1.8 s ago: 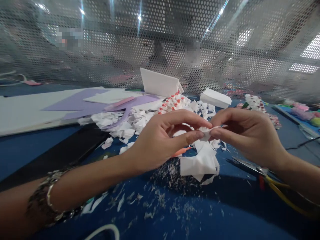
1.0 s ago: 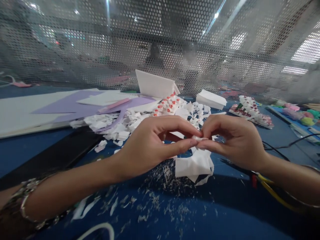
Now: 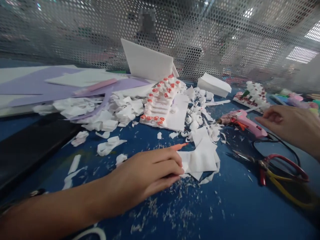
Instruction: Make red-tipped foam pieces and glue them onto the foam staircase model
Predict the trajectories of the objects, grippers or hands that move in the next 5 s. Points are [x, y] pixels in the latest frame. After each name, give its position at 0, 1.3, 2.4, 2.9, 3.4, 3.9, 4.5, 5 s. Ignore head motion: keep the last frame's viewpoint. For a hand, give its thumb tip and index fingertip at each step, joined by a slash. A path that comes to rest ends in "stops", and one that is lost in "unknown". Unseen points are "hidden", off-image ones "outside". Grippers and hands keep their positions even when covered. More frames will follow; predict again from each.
small white foam piece: [183, 168] [180, 157] hidden hidden hidden hidden [190, 143] [190, 147]
pink hot glue gun: [244, 122] [260, 97] [275, 87] [277, 84] [292, 80] [278, 87] [239, 119] [231, 126]
left hand: [177, 174]/[182, 181] [173, 159]/[184, 156] [206, 117]/[212, 117] [221, 124]/[229, 127] [216, 111]/[219, 113] [207, 116]/[216, 108] [183, 149]/[194, 133] [183, 151]/[194, 141]
right hand: [254, 121]/[265, 120] [272, 109]/[275, 99] [276, 109]/[279, 107] [278, 107]/[282, 110] [290, 103]/[292, 106] [279, 107]/[281, 110] [237, 141]/[247, 129] [233, 144]/[239, 131]

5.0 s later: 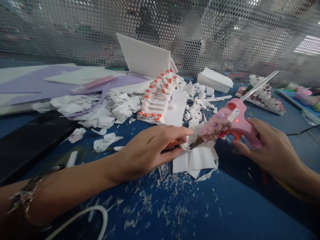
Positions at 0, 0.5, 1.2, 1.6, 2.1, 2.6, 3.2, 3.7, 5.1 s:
small white foam piece: [186, 143] [186, 143] [187, 142] [186, 142] [187, 154] stops
pink hot glue gun: [230, 121] [229, 122] [232, 118] [252, 107] [252, 117] stops
left hand: [179, 148]/[190, 138] [180, 148]/[188, 141] [179, 148]/[188, 138] [177, 149]/[188, 138] [180, 158]/[193, 149] [180, 159]/[193, 149] [180, 159]/[195, 151] [181, 162]/[196, 156] [181, 158]/[194, 150]
right hand: [232, 141]/[239, 127] [231, 141]/[235, 127] [235, 135]/[241, 125] [254, 117]/[266, 120] [215, 170]/[215, 168] [196, 162]/[196, 161] [195, 159]/[198, 160] [197, 156]/[199, 159] [187, 158]/[190, 151]

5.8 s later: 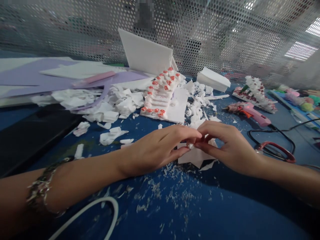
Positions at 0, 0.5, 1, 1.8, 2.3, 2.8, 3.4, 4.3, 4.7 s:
small white foam piece: [191, 145] [190, 147] [191, 144] [195, 140] [194, 145] [192, 149] [192, 152] [194, 139] [192, 121]
red and yellow scissors: [273, 151] [273, 151] [273, 151] [273, 151] [273, 151] [273, 151] [273, 151] [260, 158] [261, 146]
left hand: [187, 149]/[198, 141] [186, 153]/[200, 138] [186, 148]/[200, 136] [192, 146]/[192, 139] [193, 149]/[189, 149] [190, 152]/[183, 155] [191, 157]/[182, 157] [194, 141]/[188, 147] [193, 120]/[187, 136]
right hand: [196, 145]/[194, 145] [198, 147]/[199, 148] [199, 147]/[198, 145] [197, 143]/[195, 141] [199, 147]/[197, 147] [195, 154]/[196, 151] [197, 155]/[196, 154] [274, 163]/[263, 149] [271, 155]/[271, 150]

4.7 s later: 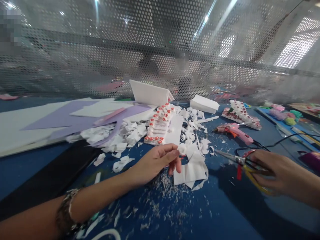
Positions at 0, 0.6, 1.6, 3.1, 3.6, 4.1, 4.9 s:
small white foam piece: [182, 150] [169, 132] [168, 137] [172, 185] stops
red and yellow scissors: [244, 163] [208, 143] [194, 153] [212, 148] hidden hidden hidden
orange marker pen: [136, 173] [136, 173] [136, 173] [136, 173] [136, 173] [136, 173] [145, 168]
left hand: [181, 150]/[179, 162] [170, 134]/[167, 146] [173, 139]/[167, 146] [172, 193]/[162, 186] [168, 193]/[170, 188] [169, 194]/[172, 185] [169, 190]/[171, 185]
right hand: [252, 172]/[252, 167] [206, 172]/[205, 145] [185, 166]/[198, 158] [213, 148]/[224, 154] unknown

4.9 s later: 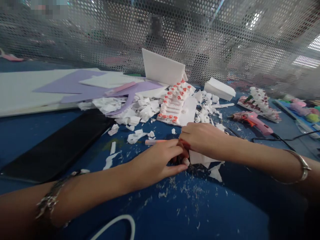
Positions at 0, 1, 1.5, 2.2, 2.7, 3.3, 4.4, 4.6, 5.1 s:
orange marker pen: [162, 142] [220, 141] [223, 141] [224, 140] [223, 140] [221, 139] [223, 138] stops
left hand: [185, 167]/[186, 162] [186, 168]/[182, 166] [186, 166]/[183, 165] [182, 166]/[183, 166] [186, 167]/[183, 166] [187, 166]/[185, 167] [188, 166]/[185, 166] [188, 167]/[187, 167] [187, 168]/[188, 169]
right hand: [185, 147]/[188, 148] [188, 160]/[196, 156] [189, 160]/[199, 157] [189, 157]/[198, 156] [189, 157]/[198, 156] [189, 158]/[197, 156] [190, 156]/[199, 154] [190, 155]/[200, 155] [191, 157]/[200, 156]

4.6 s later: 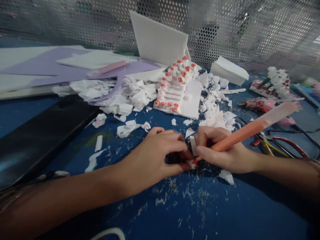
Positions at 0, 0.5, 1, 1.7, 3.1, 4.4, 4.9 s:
orange marker pen: [246, 132] [245, 132] [243, 130] [245, 131] [246, 131] [247, 131] [253, 136]
left hand: [192, 166]/[190, 165] [191, 167]/[192, 169] [190, 162]/[192, 169] [190, 163]/[192, 169] [191, 163]/[189, 168] [188, 163]/[187, 168] [186, 162]/[189, 166]
right hand: [195, 154]/[208, 154] [196, 156]/[208, 155] [195, 156]/[209, 156] [196, 155]/[209, 156] [195, 156]/[207, 157] [196, 160]/[211, 163] [197, 163]/[213, 165]

